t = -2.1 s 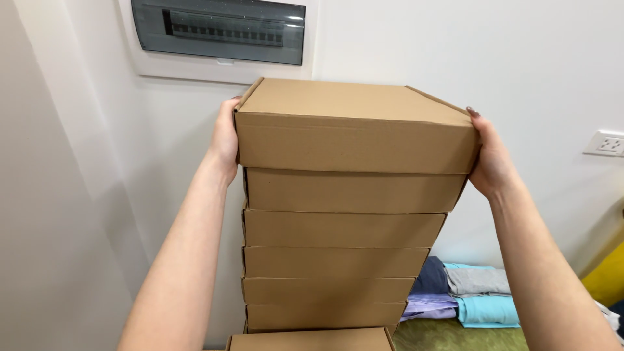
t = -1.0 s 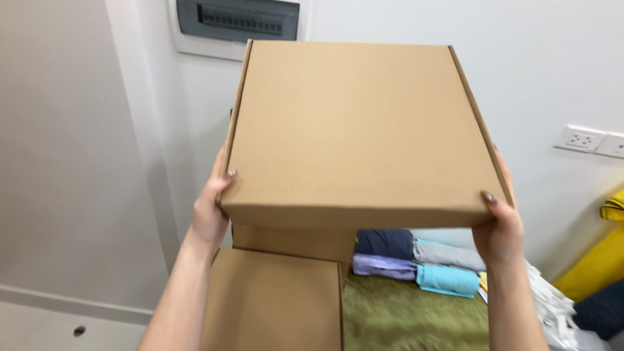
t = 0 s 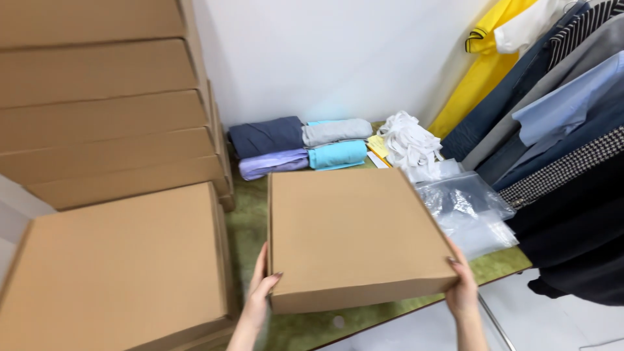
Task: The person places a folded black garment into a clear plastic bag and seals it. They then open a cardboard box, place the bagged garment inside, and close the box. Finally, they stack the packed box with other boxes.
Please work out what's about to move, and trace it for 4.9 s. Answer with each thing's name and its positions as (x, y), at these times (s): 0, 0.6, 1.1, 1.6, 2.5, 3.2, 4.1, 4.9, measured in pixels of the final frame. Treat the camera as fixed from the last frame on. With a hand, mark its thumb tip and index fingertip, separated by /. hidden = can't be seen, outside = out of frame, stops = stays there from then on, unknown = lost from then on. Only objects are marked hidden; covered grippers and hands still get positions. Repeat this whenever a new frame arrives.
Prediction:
brown cardboard mailer box: (353, 236) (347, 219) (347, 215) (348, 214) (361, 205) (344, 179) (326, 172) (323, 167)
left hand: (278, 276)/(267, 243) (298, 243)/(289, 239) (298, 269)/(294, 268) (296, 260)/(300, 270) (319, 235)/(311, 258) (301, 121)/(262, 104) (296, 212)/(269, 198) (433, 201)/(437, 198)
right hand: (452, 265)/(446, 237) (419, 223)/(415, 211) (421, 235)/(417, 236) (422, 229)/(420, 234) (428, 195)/(433, 203) (430, 72)/(430, 64) (368, 145)/(382, 131) (494, 205)/(496, 201)

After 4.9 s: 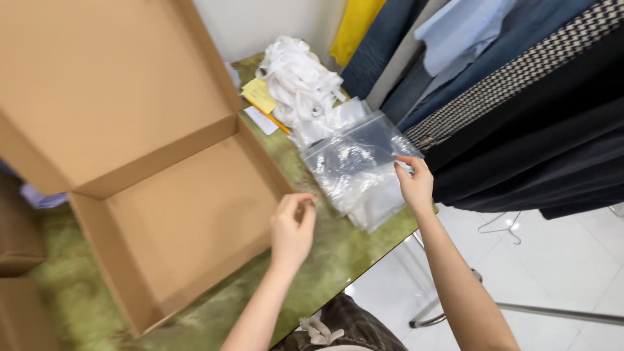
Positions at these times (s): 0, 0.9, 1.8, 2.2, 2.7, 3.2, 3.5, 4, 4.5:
brown cardboard mailer box: (161, 175) (161, 175) (161, 175) (161, 175) (161, 175) (161, 175) (161, 175) (157, 163) (151, 158)
black garment in clear plastic bag: (359, 161) (356, 161) (347, 159) (202, 205) (197, 216) (199, 222) stops
left hand: (311, 205)/(315, 199) (327, 176)/(317, 185) (292, 180)/(290, 186) (141, 240)/(138, 246) (159, 248)/(120, 235) (135, 220)/(120, 203) outside outside outside
right hand: (396, 166)/(398, 159) (386, 143)/(389, 145) (392, 132)/(397, 136) (256, 171)/(260, 174) (242, 190)/(253, 159) (210, 186)/(206, 167) (196, 59)/(223, 15) (214, 54)/(218, 61) (215, 59)/(220, 64)

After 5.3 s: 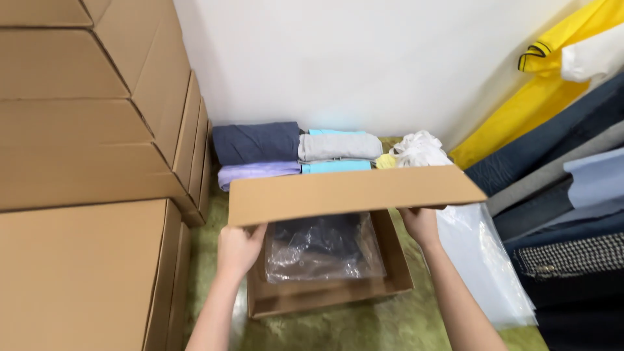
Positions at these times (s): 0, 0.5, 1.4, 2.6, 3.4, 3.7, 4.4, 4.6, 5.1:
brown cardboard mailer box: (333, 219) (340, 259) (327, 265) (320, 265) (333, 291) (358, 317) (350, 230) (353, 223) (345, 219)
left hand: (264, 223)/(257, 235) (267, 330)/(229, 288) (307, 322)/(287, 296) (262, 292)/(254, 267) (264, 340)/(248, 308) outside/(238, 326) (240, 247)/(229, 232) (239, 232)/(229, 227) (232, 222)/(226, 219)
right hand: (404, 203)/(408, 192) (437, 285)/(446, 244) (372, 308)/(366, 278) (385, 272)/(408, 254) (432, 297)/(423, 277) (516, 297)/(460, 266) (457, 199)/(450, 215) (459, 194)/(453, 210) (452, 196)/(456, 209)

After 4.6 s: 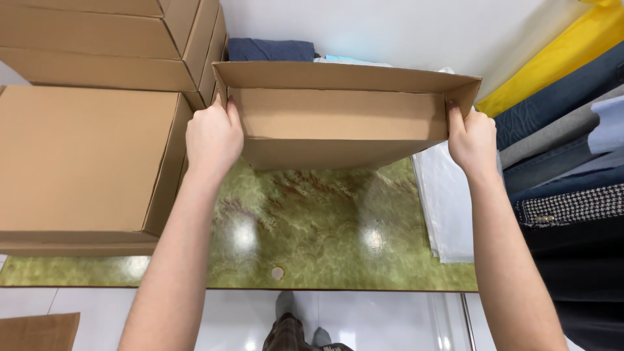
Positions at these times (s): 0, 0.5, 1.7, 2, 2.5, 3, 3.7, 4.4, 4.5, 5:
brown cardboard mailer box: (341, 119) (335, 116) (325, 110) (323, 108) (338, 125) (319, 180) (309, 178) (317, 213) (319, 218) (325, 218)
left hand: (230, 102)/(224, 104) (225, 96)/(223, 99) (277, 74)/(270, 58) (300, 59)/(297, 48) (262, 94)/(234, 63) (260, 218)/(244, 194) (268, 168)/(252, 149) (252, 229)/(238, 201) (251, 236)/(240, 206) (233, 272)/(225, 233)
right hand: (457, 105)/(450, 125) (449, 106)/(453, 124) (379, 78)/(376, 65) (333, 65)/(340, 50) (403, 100)/(460, 75) (374, 233)/(409, 196) (346, 169)/(374, 149) (382, 230)/(398, 202) (386, 239)/(401, 202) (416, 265)/(410, 226)

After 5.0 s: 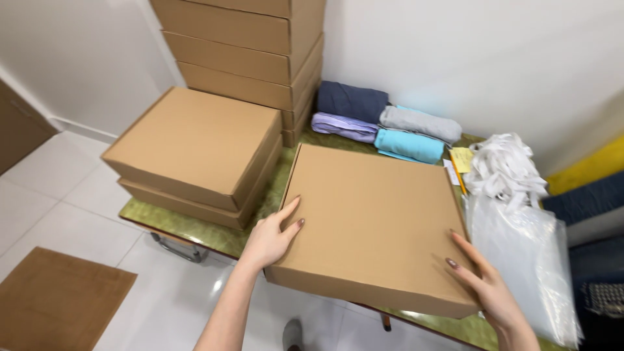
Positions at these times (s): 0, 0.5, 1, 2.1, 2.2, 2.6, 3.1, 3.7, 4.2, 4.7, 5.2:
brown cardboard mailer box: (372, 224) (295, 169) (233, 133) (235, 148) (229, 140) (229, 140) (229, 140) hidden hidden hidden hidden
left hand: (300, 221)/(298, 196) (179, 160)/(184, 141) (93, 96)/(107, 84) (138, 101)/(140, 91) (160, 112)/(163, 95) (297, 175)/(302, 157) (384, 243)/(384, 226) (411, 230)/(407, 206) stops
right hand: (452, 265)/(451, 235) (340, 192)/(345, 169) (204, 129)/(222, 116) (205, 138)/(227, 130) (215, 146)/(230, 133) (324, 208)/(334, 198) (449, 278)/(463, 275) (466, 239)/(485, 237) (475, 242)/(485, 236) (477, 219)/(491, 218) (481, 218)/(487, 217)

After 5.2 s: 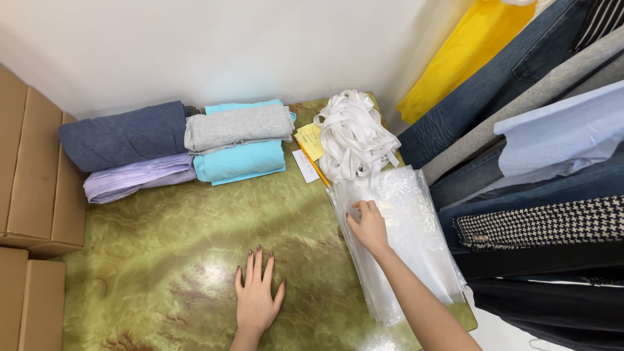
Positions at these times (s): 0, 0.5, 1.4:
right hand: (349, 216)/(354, 208) (354, 217)/(355, 210) (358, 230)/(361, 234)

